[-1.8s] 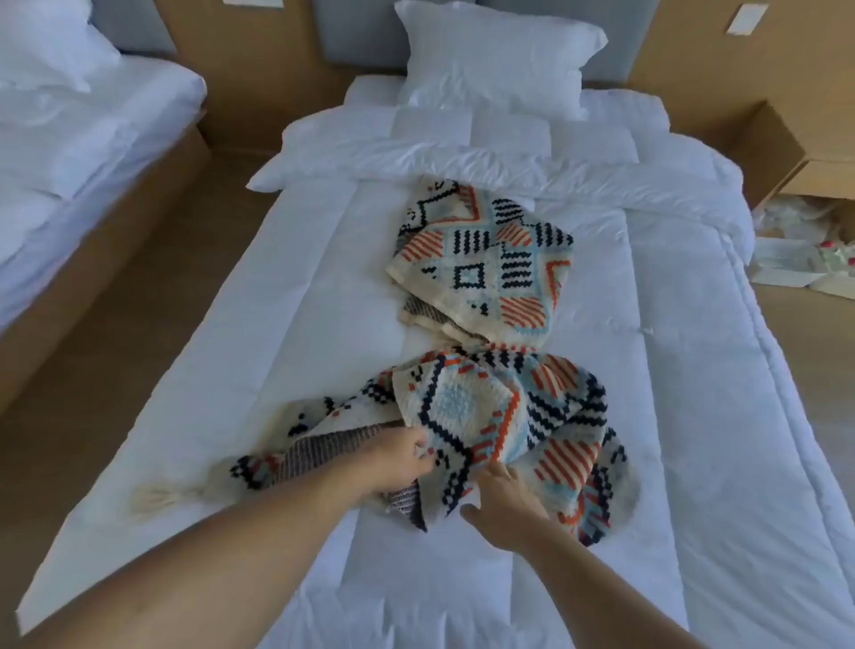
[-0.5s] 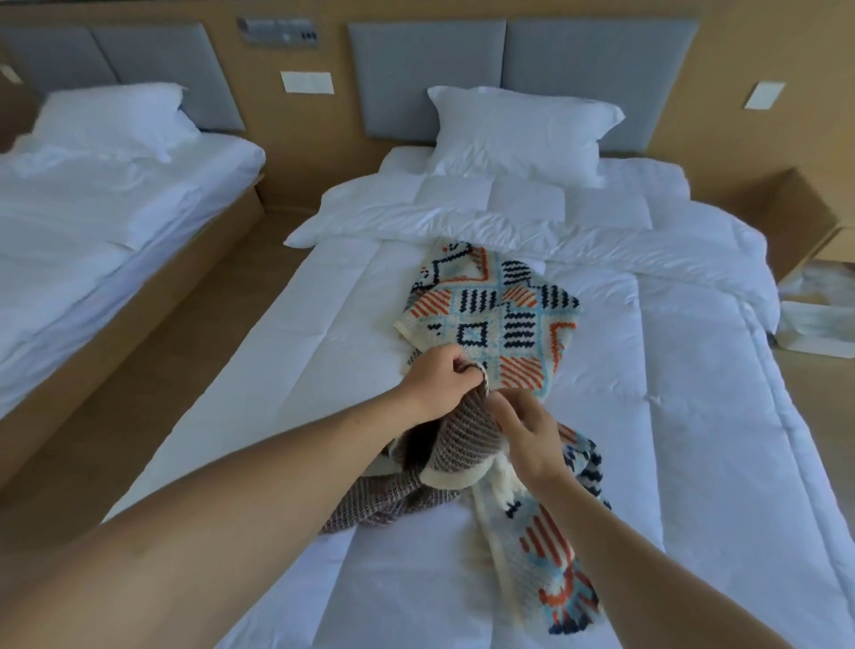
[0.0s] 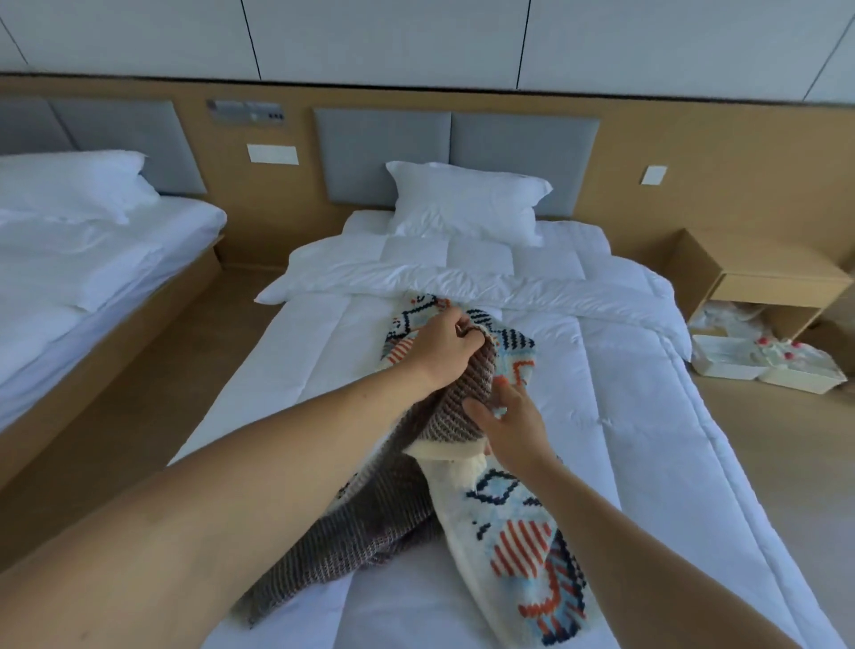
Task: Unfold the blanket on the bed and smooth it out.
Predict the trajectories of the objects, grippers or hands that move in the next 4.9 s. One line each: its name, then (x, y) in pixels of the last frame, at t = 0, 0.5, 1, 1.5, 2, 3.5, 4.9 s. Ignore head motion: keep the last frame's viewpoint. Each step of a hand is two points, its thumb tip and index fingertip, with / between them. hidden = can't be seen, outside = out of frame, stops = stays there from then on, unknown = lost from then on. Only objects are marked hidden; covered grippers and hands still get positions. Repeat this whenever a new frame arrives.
patterned knit blanket with tassels: (448, 475) (419, 461) (416, 456) (436, 452) (410, 458) (459, 463) (462, 448)
left hand: (477, 329)/(468, 334) (419, 297)/(415, 310) (478, 272)/(473, 287) (447, 353)/(451, 358) (480, 268)/(468, 288) (471, 317)/(471, 341) (472, 267)/(473, 285)
right hand: (465, 400)/(479, 400) (538, 323)/(545, 328) (470, 309)/(488, 317) (520, 223)/(546, 245) (495, 278)/(525, 287) (519, 256)/(548, 265) (551, 274)/(571, 266)

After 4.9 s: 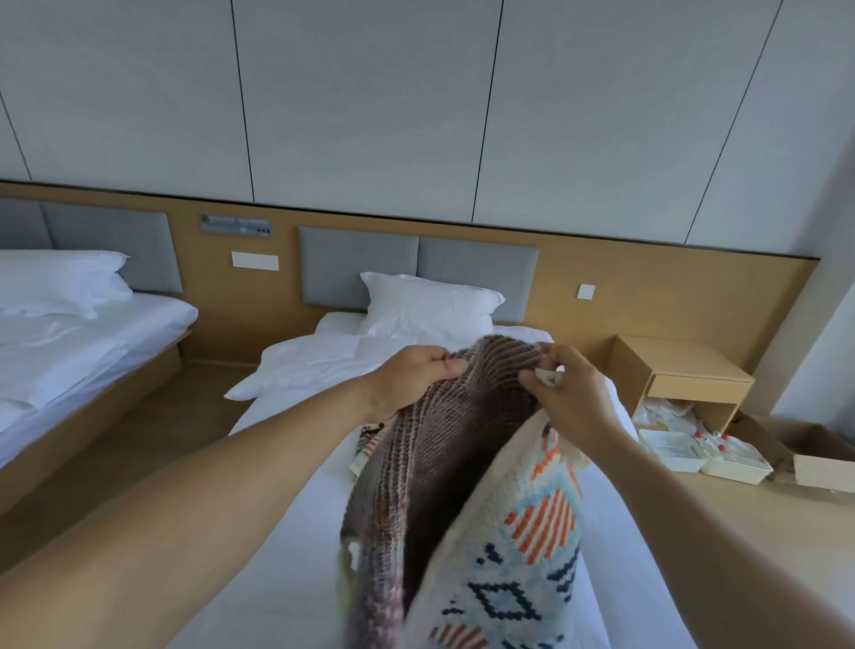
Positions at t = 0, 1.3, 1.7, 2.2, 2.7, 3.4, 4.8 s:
patterned knit blanket with tassels: (461, 515) (459, 526) (487, 510) (480, 533) (503, 528) (473, 541) (503, 445)
left hand: (464, 365)/(465, 378) (494, 381)/(495, 389) (461, 400)/(461, 410) (501, 379)/(498, 393) (468, 395)/(458, 404) (465, 387)/(472, 405) (480, 308)/(465, 305)
right hand: (522, 371)/(536, 365) (485, 397)/(512, 399) (545, 360)/(565, 367) (486, 404)/(505, 399) (538, 367)/(558, 378) (500, 374)/(481, 397) (510, 294)/(507, 316)

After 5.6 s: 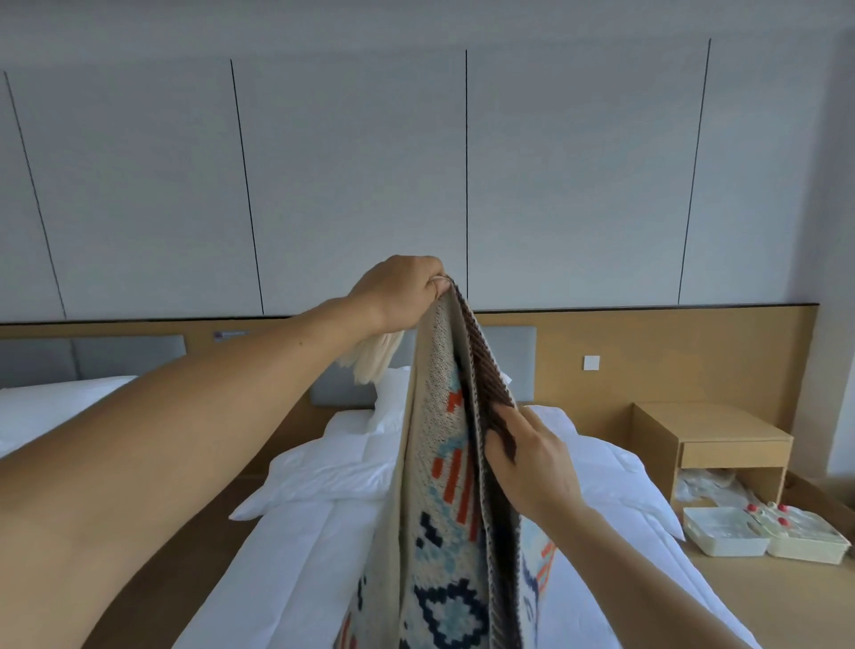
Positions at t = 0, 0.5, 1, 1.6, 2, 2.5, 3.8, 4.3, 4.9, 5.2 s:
patterned knit blanket with tassels: (448, 515) (418, 524) (441, 520) (438, 548) (458, 547) (439, 589) (419, 567) (409, 569) (417, 567) (425, 560)
left hand: (444, 276)/(432, 290) (418, 275)/(404, 292) (361, 303)/(351, 318) (348, 333)/(350, 342) (335, 351)/(338, 359) (445, 432)/(451, 437) (369, 383)/(363, 392) (352, 382)/(342, 397) (358, 379)/(354, 389) (370, 381)/(364, 390)
right hand: (490, 430)/(488, 412) (418, 470)/(450, 451) (503, 439)/(511, 460) (509, 456)/(520, 457) (501, 403)/(502, 401) (446, 421)/(443, 421) (569, 437)/(566, 442) (535, 466)/(533, 446) (556, 440)/(575, 440) (567, 447)/(583, 466)

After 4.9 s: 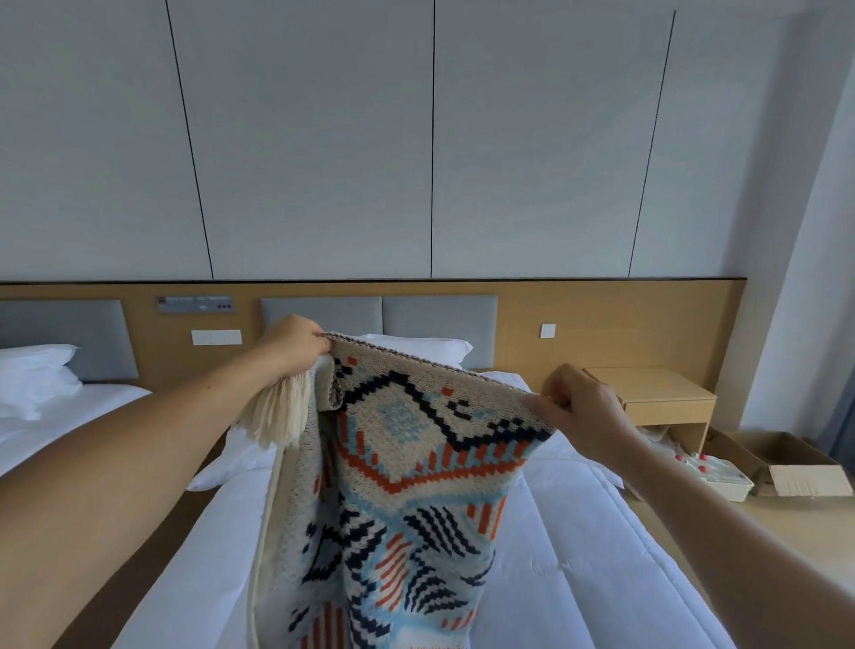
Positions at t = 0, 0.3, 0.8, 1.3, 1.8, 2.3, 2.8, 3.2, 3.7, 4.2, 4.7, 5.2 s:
patterned knit blanket with tassels: (394, 522) (402, 515) (404, 522) (439, 550) (442, 597) (430, 604) (417, 572) (406, 497) (397, 484) (390, 507) (419, 505) (393, 505)
left hand: (329, 341)/(324, 351) (341, 343)/(335, 353) (348, 346)/(344, 353) (327, 379)/(310, 399) (466, 451)/(448, 466) (477, 465)/(456, 473) (424, 437)/(423, 440) (387, 309)/(396, 311) (332, 308)/(350, 314) (313, 337)/(323, 345) (332, 333)/(341, 342) (331, 326)/(337, 333)
right hand: (529, 397)/(547, 397) (538, 404)/(553, 421) (549, 404)/(561, 420) (595, 456)/(603, 482) (479, 455)/(492, 483) (483, 457)/(469, 471) (480, 418)/(463, 428) (487, 420)/(488, 403) (501, 417)/(499, 420) (463, 405)/(478, 380) (484, 347)/(518, 368) (480, 399)/(512, 406)

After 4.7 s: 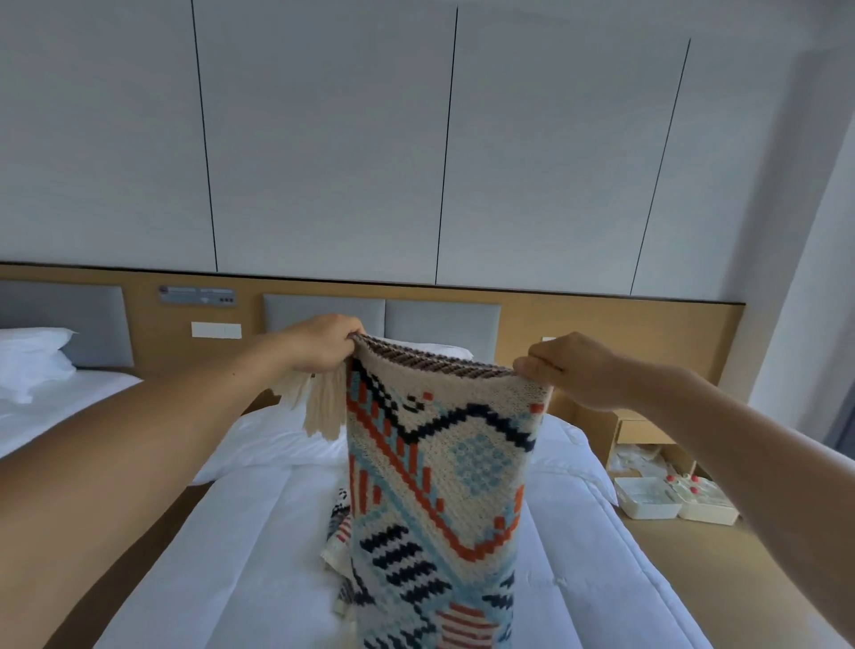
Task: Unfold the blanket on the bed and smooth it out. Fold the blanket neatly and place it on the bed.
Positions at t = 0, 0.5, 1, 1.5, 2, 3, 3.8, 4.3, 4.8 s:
patterned knit blanket with tassels: (438, 515) (413, 514) (447, 503) (675, 505) outside outside outside outside outside
left hand: (355, 336)/(363, 346) (354, 328)/(358, 336) (376, 316)/(388, 324) (604, 309)/(612, 312) (726, 327)/(731, 333) outside outside outside outside
right hand: (512, 360)/(546, 383) (510, 412)/(538, 421) (541, 387)/(569, 385) (820, 372)/(834, 376) outside outside outside outside outside

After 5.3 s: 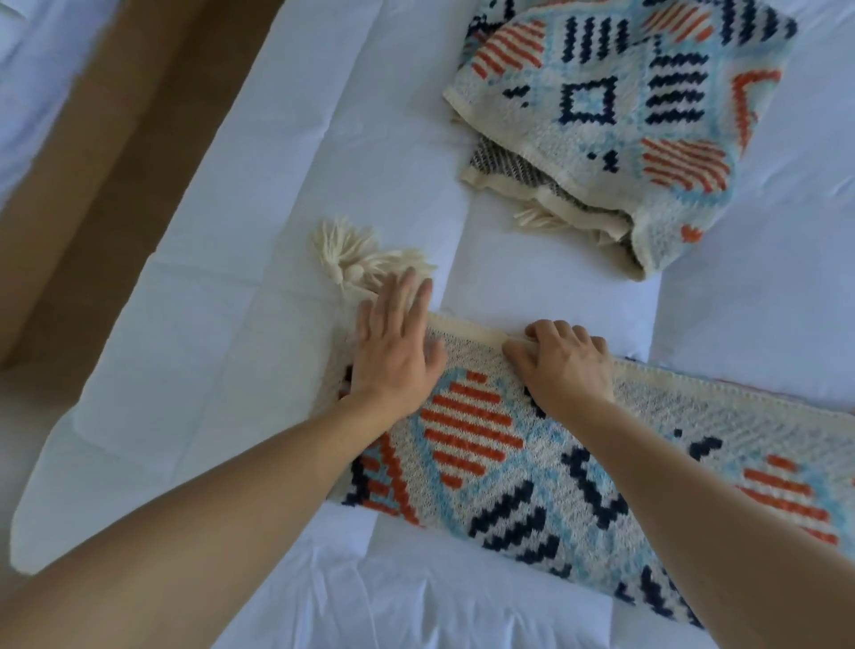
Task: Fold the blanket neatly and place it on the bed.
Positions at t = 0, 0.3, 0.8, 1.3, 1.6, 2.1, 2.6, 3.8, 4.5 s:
patterned knit blanket with tassels: (590, 475) (605, 476) (605, 468) (603, 471) (604, 472) (594, 468) (602, 468) (652, 486) (631, 481)
left hand: (442, 334)/(423, 276) (491, 312)/(470, 323) (485, 306)/(454, 323) (622, 349)/(590, 348) (615, 343)/(578, 348) (574, 454)/(565, 391) (486, 424)/(477, 366) (805, 421)/(777, 394) (781, 384)/(731, 382)
right hand: (510, 339)/(529, 335) (566, 349)/(586, 355) (587, 346)/(610, 361) (646, 372)/(666, 381) (676, 373)/(690, 369) (583, 467)/(595, 405) (632, 483)/(654, 418) outside outside

